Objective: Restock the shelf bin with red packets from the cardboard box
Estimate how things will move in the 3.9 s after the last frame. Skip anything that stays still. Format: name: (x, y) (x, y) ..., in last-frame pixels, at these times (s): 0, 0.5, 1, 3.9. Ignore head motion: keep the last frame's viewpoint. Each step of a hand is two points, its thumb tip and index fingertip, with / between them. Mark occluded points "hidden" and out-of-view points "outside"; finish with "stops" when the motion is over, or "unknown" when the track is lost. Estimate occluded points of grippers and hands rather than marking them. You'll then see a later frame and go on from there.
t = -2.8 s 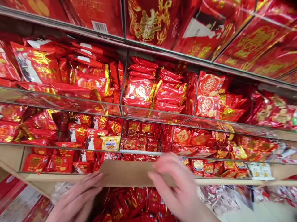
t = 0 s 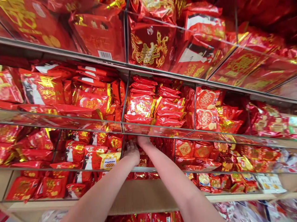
stack of small red packets: (138, 147) (143, 147) (142, 143) (143, 141)
left hand: (142, 154)/(140, 146) (141, 151)/(139, 144) (139, 144)/(135, 137) (138, 149)/(135, 145)
right hand: (133, 135)/(134, 133) (145, 147)/(145, 143) (144, 139)/(144, 135) (155, 141)/(152, 137)

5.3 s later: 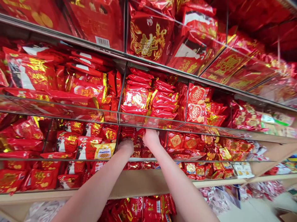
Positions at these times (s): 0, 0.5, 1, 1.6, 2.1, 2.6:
stack of small red packets: (135, 136) (125, 139) (127, 136) (131, 137) (133, 138) (133, 138)
left hand: (133, 146)/(131, 142) (137, 154)/(135, 150) (134, 153)/(132, 146) (138, 150)/(134, 148) outside outside/(138, 207)
right hand: (144, 134)/(142, 131) (130, 140)/(130, 136) unknown

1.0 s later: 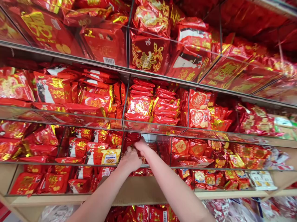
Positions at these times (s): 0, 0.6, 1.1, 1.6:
stack of small red packets: (132, 141) (136, 142) (138, 144) (138, 144)
left hand: (140, 158)/(137, 151) (143, 155)/(140, 153) outside outside/(144, 215)

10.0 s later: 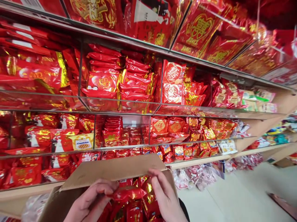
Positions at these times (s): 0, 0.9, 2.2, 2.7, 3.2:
red and gold snack packet: hidden (124, 196) (113, 141) stops
right hand: (153, 181)/(146, 174) (123, 204)/(125, 187) (113, 140)/(116, 136) unknown

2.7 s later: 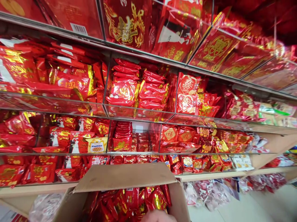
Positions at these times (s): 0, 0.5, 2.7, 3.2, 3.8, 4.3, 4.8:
red and gold snack packet: hidden (133, 208) (121, 146) stops
red and gold snack packet: hidden hidden hidden hidden outside (136, 204) (134, 208)

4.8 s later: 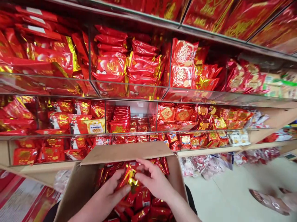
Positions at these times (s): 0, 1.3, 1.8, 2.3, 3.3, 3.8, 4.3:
red and gold snack packet: (130, 177) (115, 130) (114, 129) (116, 128) stops
red and gold snack packet: hidden hidden hidden (121, 200) (134, 179) (129, 167) (135, 118)
open cardboard box: (126, 184) (126, 184) (126, 184) (126, 184) (126, 184) (126, 184) (124, 176)
right hand: (136, 176)/(136, 159) (115, 131)/(115, 125) (115, 131)/(120, 125) (119, 210)/(125, 182) (142, 174)/(143, 163) (135, 174)/(139, 161) (138, 126)/(140, 118)

